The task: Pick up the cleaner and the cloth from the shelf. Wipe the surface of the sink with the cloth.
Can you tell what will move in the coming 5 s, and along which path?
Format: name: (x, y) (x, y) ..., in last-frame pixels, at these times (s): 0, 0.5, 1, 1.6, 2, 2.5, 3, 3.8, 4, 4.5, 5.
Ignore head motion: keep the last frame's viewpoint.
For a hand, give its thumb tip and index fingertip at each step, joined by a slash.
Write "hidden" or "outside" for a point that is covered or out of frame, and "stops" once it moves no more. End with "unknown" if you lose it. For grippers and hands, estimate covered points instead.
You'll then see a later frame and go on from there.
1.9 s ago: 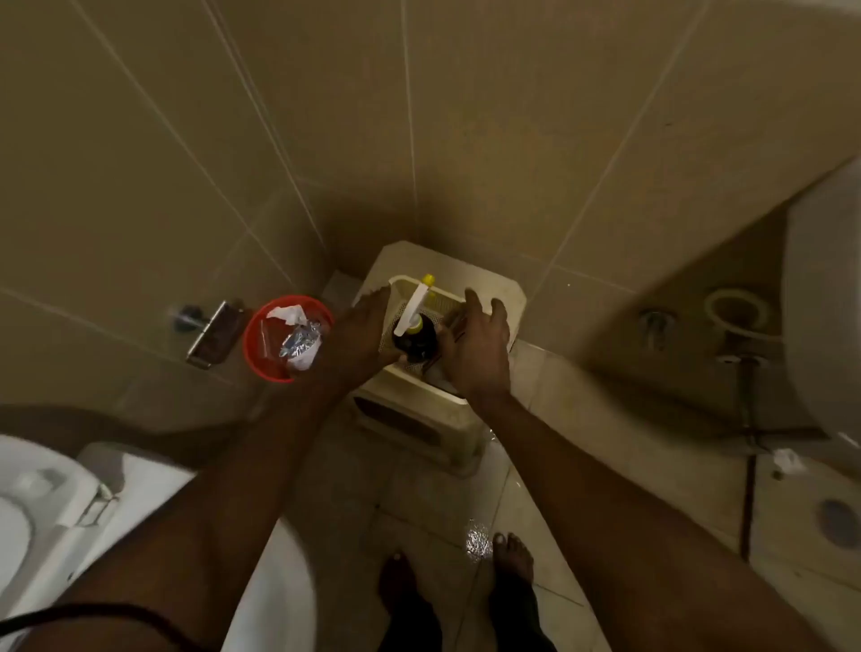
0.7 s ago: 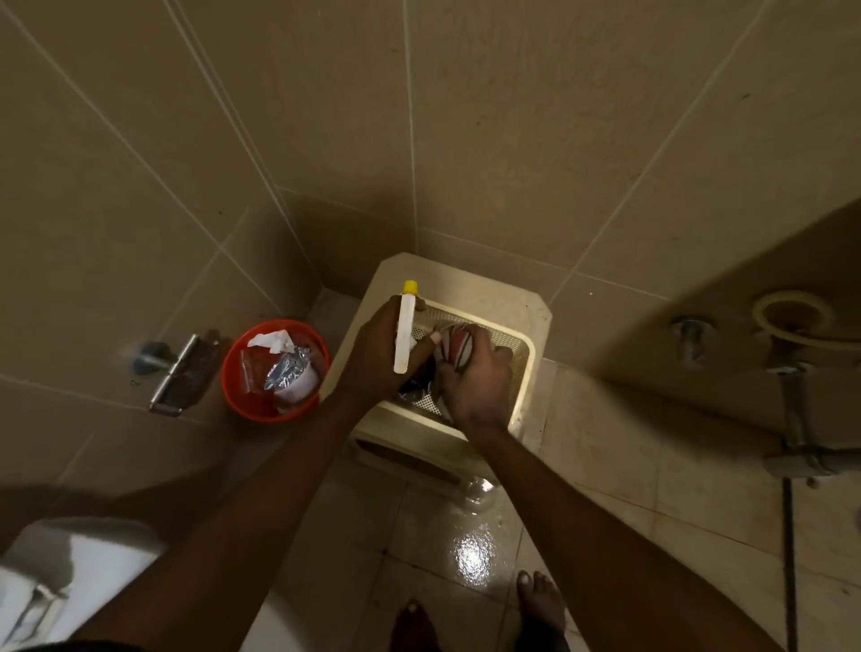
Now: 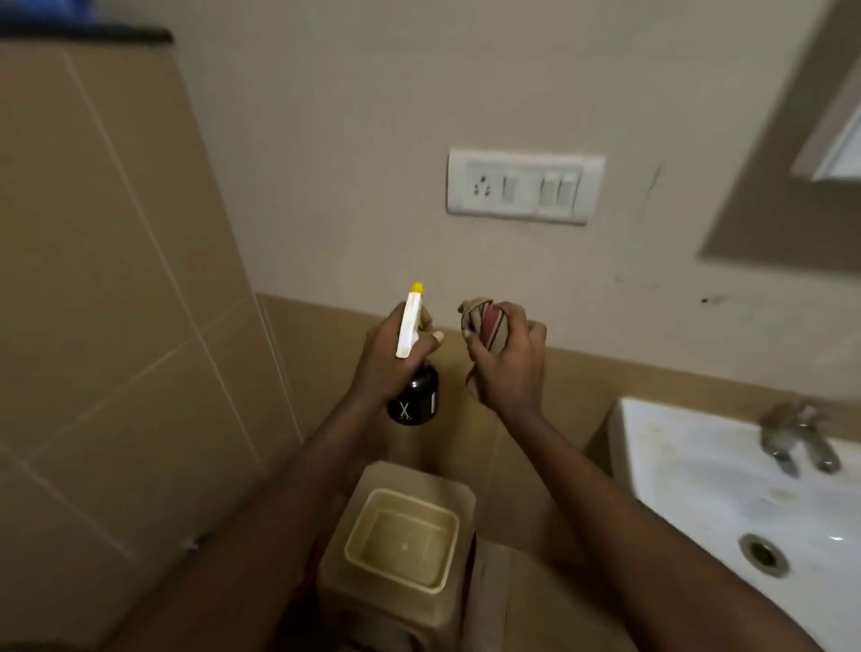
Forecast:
black spray bottle with white and yellow nozzle: (414, 390) (816, 393) outside outside outside outside outside outside outside outside outside
brown and red striped cloth: (484, 331) outside hidden hidden outside outside outside outside (852, 425) (852, 456) outside
left hand: (437, 336)/(428, 331) outside unknown
right hand: (466, 333)/(493, 310) outside unknown

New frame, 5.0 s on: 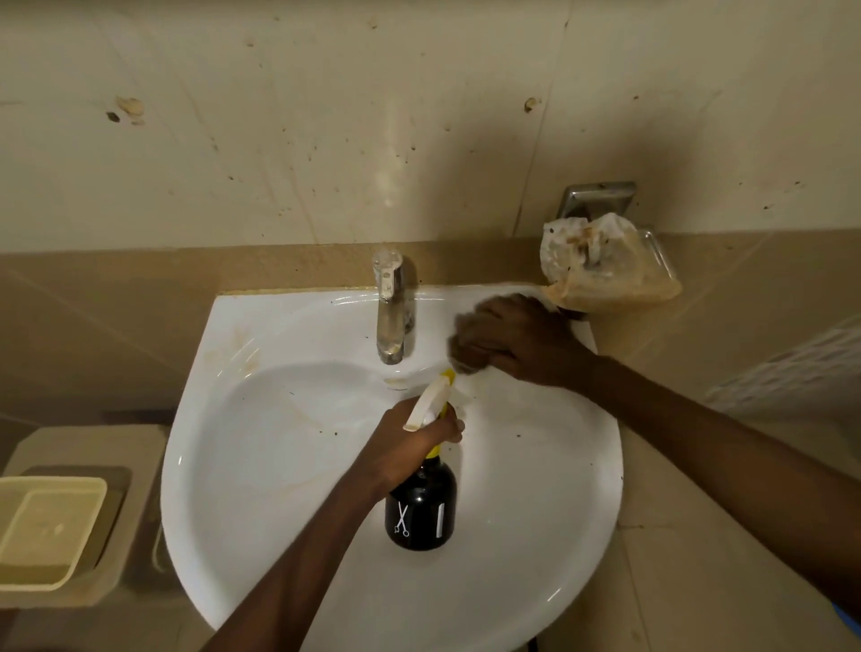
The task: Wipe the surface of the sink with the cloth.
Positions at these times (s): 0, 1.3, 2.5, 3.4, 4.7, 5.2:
black spray bottle with white and yellow nozzle: (422, 493) (468, 515) (440, 548) (407, 552) (401, 578) outside
brown and red striped cloth: (474, 344) (474, 321) (538, 358) (541, 395) (554, 431) (557, 433)
left hand: (461, 427)/(457, 429) (535, 463)/(525, 466) (518, 495)/(506, 499) (492, 498)/(473, 504) (513, 550)/(485, 552) (512, 602)/(489, 613)
right hand: (483, 351)/(467, 330) (478, 332)/(464, 310) (533, 360)/(547, 351) (540, 401)/(551, 374) (566, 450)/(568, 409) (553, 443)/(577, 422)

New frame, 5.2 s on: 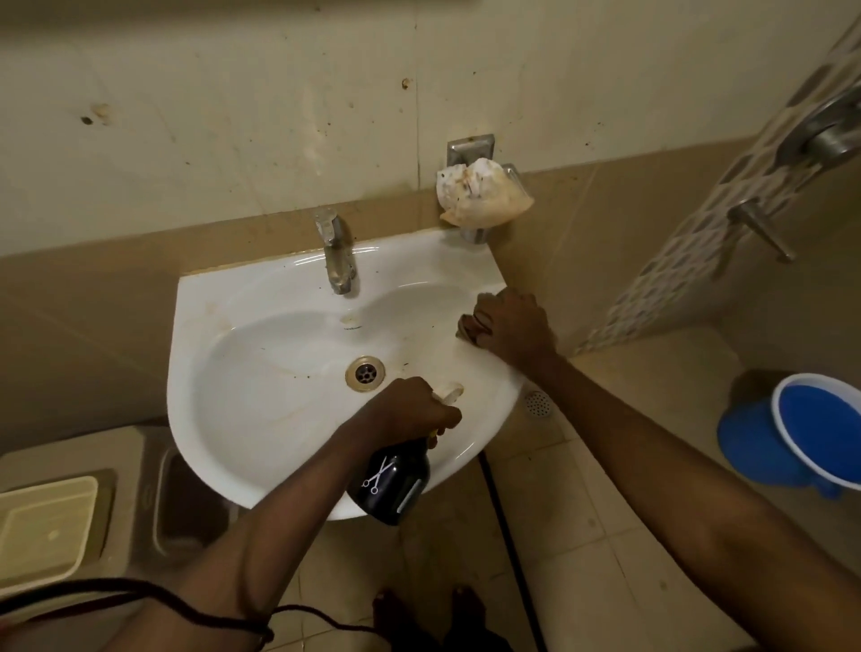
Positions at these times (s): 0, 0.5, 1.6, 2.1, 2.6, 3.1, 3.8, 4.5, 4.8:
black spray bottle with white and yellow nozzle: (393, 475) (400, 540) outside outside outside outside (61, 558) (33, 401) (31, 384)
brown and red striped cloth: (476, 327) (481, 351) (320, 478) (373, 462) (305, 476) (196, 459) (236, 494) (165, 387) (166, 406)
left hand: (454, 420)/(441, 432) (464, 468)/(447, 476) (296, 609)/(289, 614) (254, 607)/(251, 619) (217, 576)/(212, 594) (151, 577)/(157, 597) (152, 469)/(125, 494) (111, 363)/(129, 373) (99, 341)/(105, 352)
right hand: (474, 333)/(489, 317) (484, 356)/(494, 341) (316, 484)/(342, 473) (377, 465)/(392, 465) (293, 475)/(319, 468) (210, 470)/(197, 465) (253, 504)/(237, 467) (156, 389)/(164, 362) (149, 423)/(166, 395)

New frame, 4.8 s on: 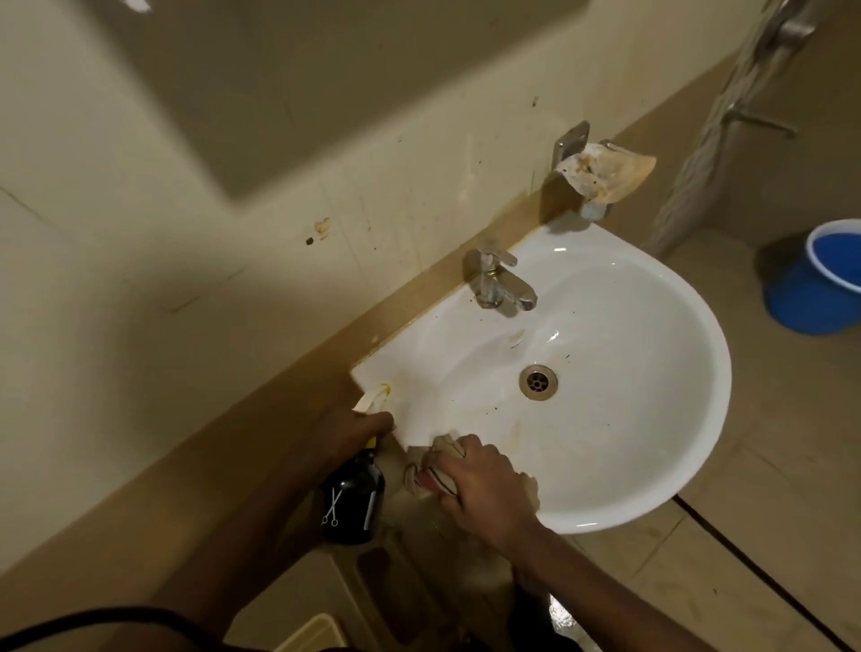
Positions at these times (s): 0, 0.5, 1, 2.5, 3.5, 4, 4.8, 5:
black spray bottle with white and yellow nozzle: (352, 491) (336, 421) (362, 373) (454, 468) (545, 605) (586, 647) (665, 626) (579, 528)
brown and red striped cloth: (436, 470) (419, 434) (426, 413) (427, 329) (440, 426) (534, 474) (604, 451) (583, 450)
left hand: (393, 424)/(386, 437) (398, 376)/(389, 387) (426, 338)/(412, 346) (467, 401)/(465, 408) (538, 512)/(543, 518) (594, 535)/(589, 544) (656, 504)/(639, 514) (662, 485)/(627, 490)
right hand: (435, 492)/(425, 462) (387, 444)/(389, 422) (390, 388)/(401, 376) (439, 335)/(426, 317) (457, 440)/(437, 413) (553, 473)/(529, 465) (613, 443)/(614, 444) (586, 441)/(590, 440)

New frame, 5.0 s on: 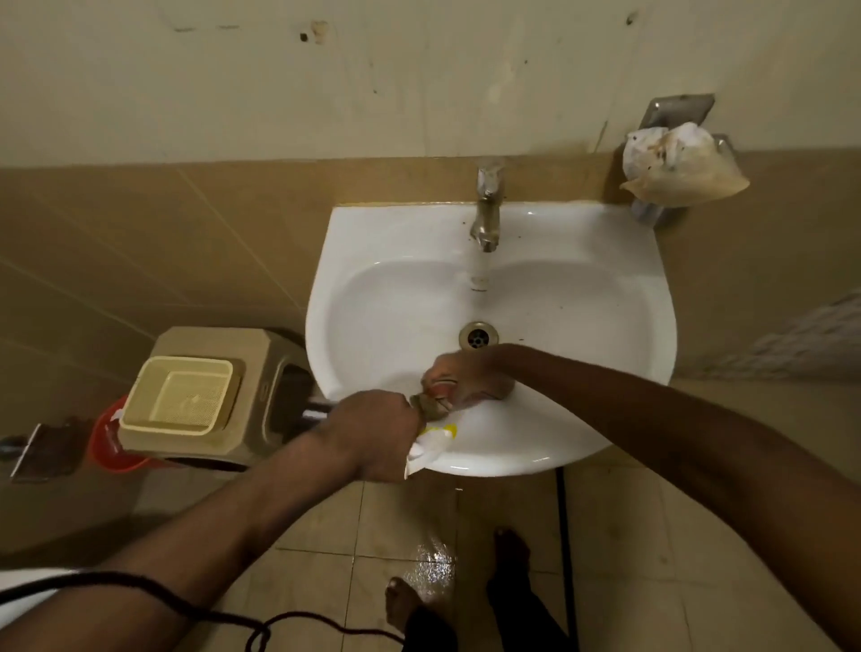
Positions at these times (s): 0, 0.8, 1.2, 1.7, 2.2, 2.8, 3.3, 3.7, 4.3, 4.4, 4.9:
black spray bottle with white and yellow nozzle: (336, 419) (415, 414) (440, 362) (425, 345) (404, 334) (397, 338) (344, 311) (348, 325) (362, 339) (362, 339) (340, 346)
brown and red striped cloth: (436, 401) (614, 339) (624, 310) (582, 291) (559, 290) (572, 306) (461, 362) (538, 331) (542, 347) (556, 328) (463, 370)
left hand: (429, 449)/(409, 435) (472, 428)/(461, 410) (534, 368)/(501, 372) (513, 342)/(496, 332) (491, 325)/(473, 324) (460, 361)/(461, 346) (422, 332)/(419, 319) (426, 337)/(423, 324) (451, 350)/(436, 337) (439, 353)/(435, 338) (428, 356)/(407, 347)
right hand: (449, 399)/(443, 395) (584, 350)/(593, 350) (593, 306)/(600, 316) (550, 289)/(554, 290) (525, 295)/(527, 290) (541, 305)/(546, 304) (429, 371)/(433, 357) (519, 323)/(526, 325) (515, 353)/(522, 344) (537, 331)/(537, 320) (452, 376)/(445, 369)

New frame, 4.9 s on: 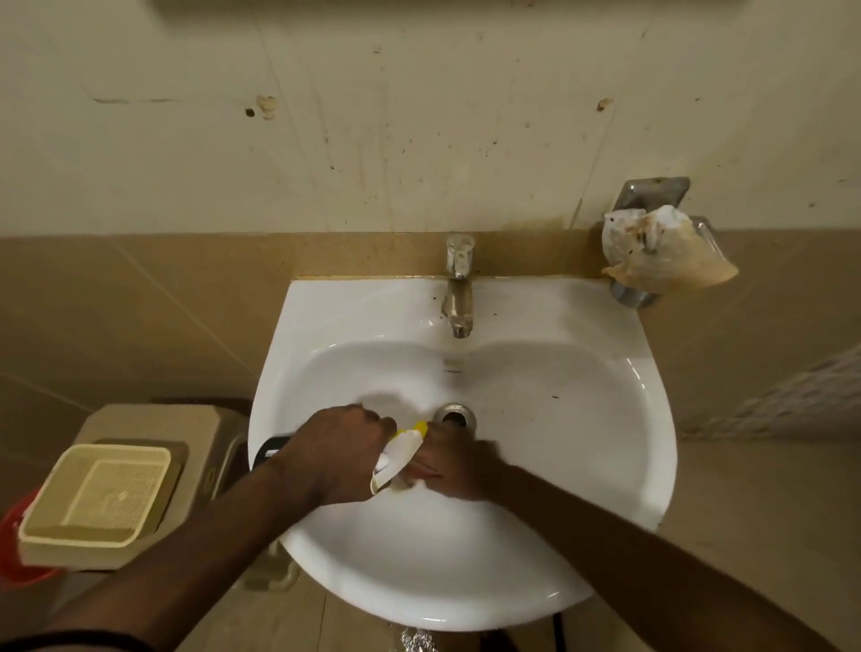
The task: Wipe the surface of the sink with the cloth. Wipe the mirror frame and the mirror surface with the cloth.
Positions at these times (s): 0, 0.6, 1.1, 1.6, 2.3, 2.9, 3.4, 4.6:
black spray bottle with white and yellow nozzle: (285, 456) (311, 472) (370, 481) (354, 473) (324, 291) hidden hidden hidden
brown and red striped cloth: (437, 464) (478, 465) (474, 354) (454, 343) (589, 230) hidden hidden hidden
left hand: (393, 465)/(369, 450) (430, 449)/(405, 442) (424, 408)/(400, 413) (406, 394)/(388, 403) outside/(442, 17) unknown
right hand: (424, 474)/(417, 463) (445, 465)/(444, 429) (472, 374)/(492, 334) (443, 345)/(472, 329) (564, 267)/(575, 201) unknown

